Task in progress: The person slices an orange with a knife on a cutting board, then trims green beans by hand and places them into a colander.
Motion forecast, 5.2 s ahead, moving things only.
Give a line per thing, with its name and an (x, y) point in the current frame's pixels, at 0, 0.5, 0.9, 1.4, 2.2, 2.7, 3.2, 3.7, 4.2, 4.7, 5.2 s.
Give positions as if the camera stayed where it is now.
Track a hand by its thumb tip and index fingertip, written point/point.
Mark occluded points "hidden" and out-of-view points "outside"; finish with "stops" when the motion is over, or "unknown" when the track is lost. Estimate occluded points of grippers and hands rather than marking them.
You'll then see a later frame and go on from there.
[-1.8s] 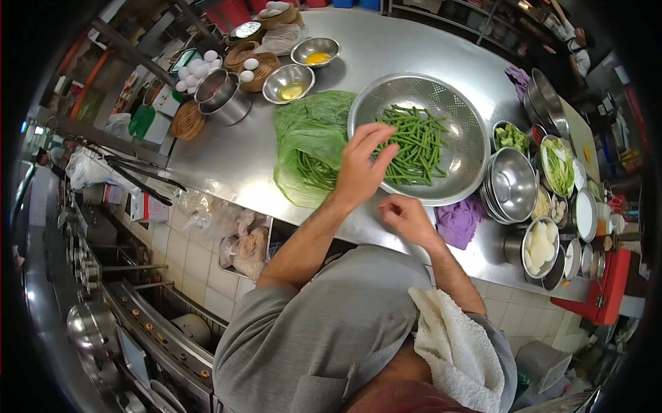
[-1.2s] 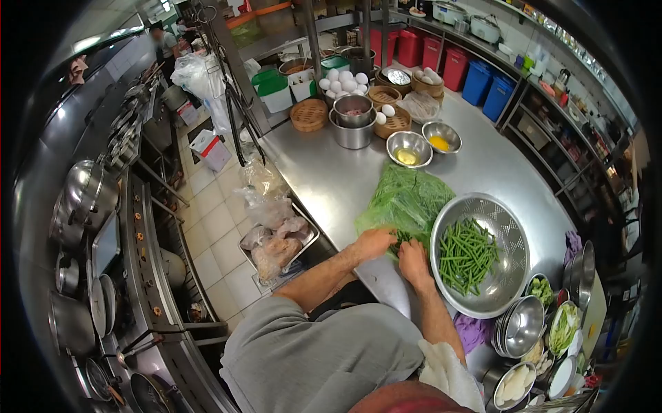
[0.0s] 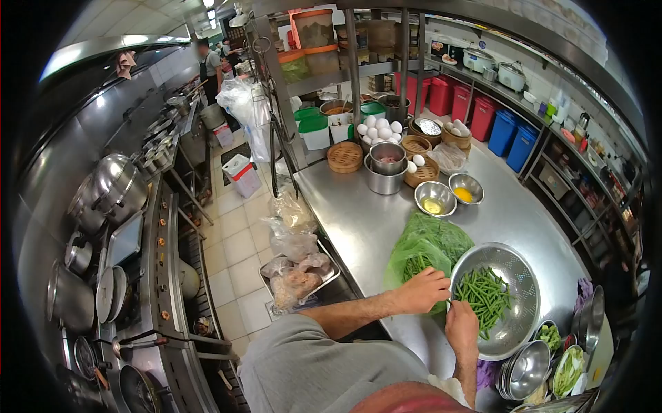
green bean: (449, 300) (458, 311) (457, 296) (460, 312) (458, 322) (488, 311) hidden hidden hidden hidden hidden
left hand: (440, 297)/(445, 295) (466, 306)/(465, 302) (461, 275)/(458, 270) (457, 302)/(465, 290) (454, 320)/(458, 320) (497, 317)/(503, 309) (437, 299)/(441, 294) (420, 274)/(419, 270) (420, 279)/(422, 272) (423, 287)/(426, 277) (427, 286)/(431, 281)
right hand: (452, 306)/(453, 306) (465, 304)/(457, 307) (465, 309)/(460, 306) (466, 314)/(464, 313) (460, 327)/(458, 323) (469, 337)/(466, 334) (433, 316)/(432, 311) (437, 277)/(442, 271) (436, 282)/(441, 274) (426, 280)/(430, 281) (434, 287)/(437, 285)

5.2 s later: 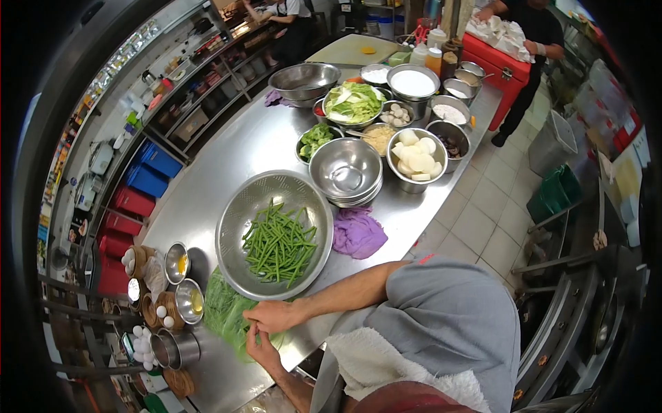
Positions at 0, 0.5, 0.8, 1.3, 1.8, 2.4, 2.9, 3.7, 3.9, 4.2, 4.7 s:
green bean: (251, 324) (254, 322) (259, 322) (258, 328) (250, 334) (252, 324) (261, 322) (240, 287) hidden hidden hidden
left hand: (262, 325)/(256, 321) (256, 329)/(252, 324) (260, 324)/(257, 320) (262, 321)/(258, 319) (228, 336)/(228, 335) (244, 331)/(240, 331) (265, 322)/(259, 317) (245, 289)/(238, 285) (253, 288)/(242, 279) (258, 325)/(257, 318) (268, 322)/(265, 318)
right hand: (259, 323)/(257, 318) (269, 314)/(267, 311) (271, 317)/(269, 314) (262, 320)/(264, 315) (253, 328)/(254, 329) (262, 313)/(261, 311) (268, 319)/(266, 317) (293, 302)/(296, 306) (302, 315)/(300, 314) (279, 322)/(274, 321) (272, 306)/(269, 303)

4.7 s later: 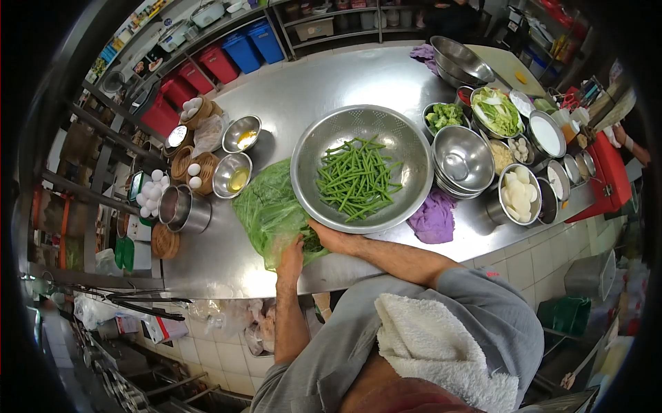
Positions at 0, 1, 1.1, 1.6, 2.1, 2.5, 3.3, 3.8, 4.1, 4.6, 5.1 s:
green bean: hidden (304, 242) (308, 242) (318, 241) (323, 235) (329, 238) (329, 234) (347, 225) (360, 219) hidden hidden
left hand: (301, 241)/(299, 235) (307, 253)/(303, 237) (309, 251)/(306, 237) (315, 246)/(314, 237) (321, 237)/(320, 234) (329, 235)/(327, 233) (317, 231)/(310, 223) (340, 229)/(342, 222) (358, 220)/(357, 216) (343, 195)/(327, 166) (293, 276)/(283, 265)
right hand: (318, 229)/(315, 224) (308, 236)/(309, 233) (313, 235)/(313, 234) (329, 244)/(330, 242) (326, 233)/(327, 237) (333, 225)/(331, 232) (346, 233)/(340, 235) (359, 226)/(360, 223) (365, 218)/(365, 218) (318, 252)/(320, 250) (415, 327)/(385, 327)

